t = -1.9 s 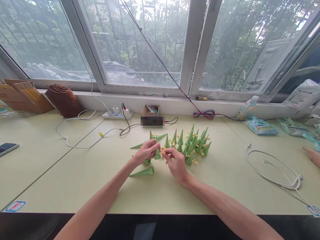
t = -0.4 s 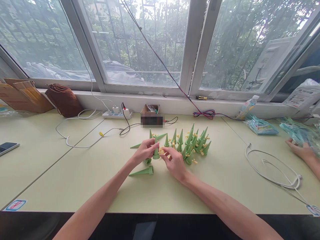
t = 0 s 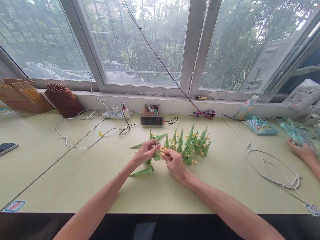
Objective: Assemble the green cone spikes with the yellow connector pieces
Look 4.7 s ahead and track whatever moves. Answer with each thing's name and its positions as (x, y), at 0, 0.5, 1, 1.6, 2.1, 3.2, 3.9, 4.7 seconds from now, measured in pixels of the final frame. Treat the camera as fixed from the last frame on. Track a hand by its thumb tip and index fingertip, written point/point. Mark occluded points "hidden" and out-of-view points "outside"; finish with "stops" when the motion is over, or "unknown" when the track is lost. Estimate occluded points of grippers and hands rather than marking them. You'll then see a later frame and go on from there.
green cone spike: (157, 154) (159, 151) (160, 152) (161, 151) (161, 149) (163, 146) (160, 150) (160, 156)
left hand: (162, 145)/(156, 150) (159, 144)/(160, 149) (162, 146)/(160, 153) (165, 152)/(164, 146) (160, 143)/(158, 162) (160, 143)/(161, 147) (161, 146)/(156, 155) (161, 155)/(160, 152)
right hand: (163, 154)/(161, 157) (164, 152)/(166, 158) (167, 151)/(165, 155) (166, 151)/(166, 157) (168, 151)/(166, 155) (168, 149)/(167, 154) (167, 151)/(165, 157) (164, 152)/(165, 159)

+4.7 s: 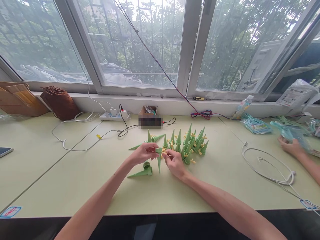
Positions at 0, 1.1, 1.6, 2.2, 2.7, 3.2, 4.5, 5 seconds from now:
green cone spike: (159, 157) (156, 152) (156, 156) (158, 152) (160, 149) (158, 154) (155, 151) (154, 152)
yellow connector valve: (164, 154) (162, 153) (161, 157) (163, 156) (164, 151) (163, 152) (159, 147) (158, 148)
left hand: (160, 155)/(158, 153) (159, 151)/(156, 162) (159, 150)/(155, 160) (159, 153)/(152, 156) (159, 145)/(159, 148) (160, 149)/(160, 152) (158, 146)/(154, 145) (158, 144)/(153, 147)
right hand: (163, 153)/(164, 160) (163, 154)/(162, 160) (162, 157)/(160, 163) (161, 155)/(163, 162) (164, 150)/(164, 157) (163, 152)/(162, 157) (162, 155)/(158, 155) (163, 159)/(160, 160)

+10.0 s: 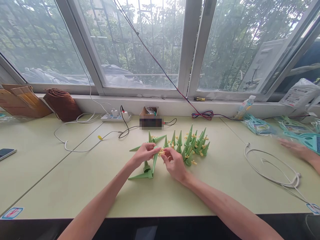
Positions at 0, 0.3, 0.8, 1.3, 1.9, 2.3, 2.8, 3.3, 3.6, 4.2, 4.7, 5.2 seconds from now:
left hand: (163, 150)/(152, 153) (162, 150)/(153, 154) (163, 149)/(153, 153) (163, 150)/(153, 153) (164, 152)/(155, 153) (163, 151)/(155, 152) (165, 156)/(159, 153) (164, 155)/(159, 152) (165, 156)/(158, 154) (164, 157)/(159, 154) (162, 152)/(159, 154) (161, 152)/(156, 154)
right hand: (163, 155)/(162, 152) (164, 154)/(162, 158) (164, 153)/(164, 159) (164, 153)/(164, 158) (165, 152)/(166, 159) (165, 153)/(163, 155) (166, 152)/(168, 160) (166, 152)/(165, 157) (167, 152)/(168, 158) (167, 150)/(170, 159) (168, 150)/(168, 158) (167, 157)/(165, 158)

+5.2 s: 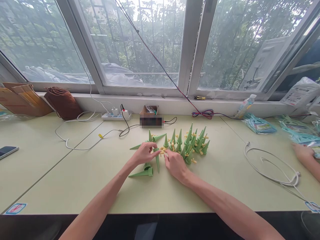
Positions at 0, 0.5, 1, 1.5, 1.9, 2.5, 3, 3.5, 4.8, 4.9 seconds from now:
yellow connector valve: (162, 151) (163, 159) stops
green cone spike: (147, 165) (147, 165) (147, 165) (150, 162) (151, 162) (151, 160) (156, 160) (157, 164) (153, 154) (153, 154)
left hand: (161, 151)/(156, 153) (161, 151)/(157, 152) (153, 150)/(146, 156) (154, 151)/(148, 155) (153, 151)/(149, 155) (152, 149)/(150, 153) (162, 147)/(159, 151) (163, 149)/(161, 153) (159, 142)/(157, 142) (159, 143)/(158, 142)
right hand: (166, 156)/(165, 156) (167, 155)/(165, 153) (168, 156)/(167, 157) (168, 156)/(166, 158) (166, 156)/(165, 158) (165, 155)/(162, 156) (162, 155)/(160, 151) (164, 153)/(161, 152) (162, 155)/(159, 156) (162, 155)/(159, 156)

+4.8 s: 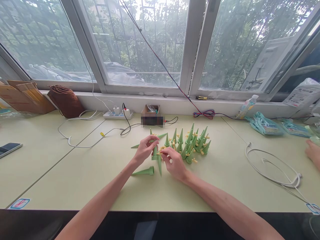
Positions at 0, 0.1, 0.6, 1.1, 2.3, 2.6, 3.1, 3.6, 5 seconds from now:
green cone spike: (155, 152) (155, 153) (156, 153) (157, 150) (161, 145) (161, 145) (163, 146) (162, 148) (163, 149)
yellow connector valve: (161, 153) (162, 153) (163, 153) (164, 150) (166, 149) (166, 149) (169, 148) stops
left hand: (160, 141)/(159, 141) (160, 142)/(159, 141) (160, 142)/(159, 142) (161, 141)/(158, 134) (163, 146)/(158, 151) (163, 147)/(161, 150) (162, 144)/(164, 148) (162, 145)/(162, 153) (161, 148)/(163, 157)
right hand: (163, 154)/(160, 155) (163, 154)/(160, 155) (164, 153)/(162, 156) (166, 151)/(164, 156) (167, 149)/(166, 153) (167, 150)/(166, 154) (169, 148)/(170, 154) stops

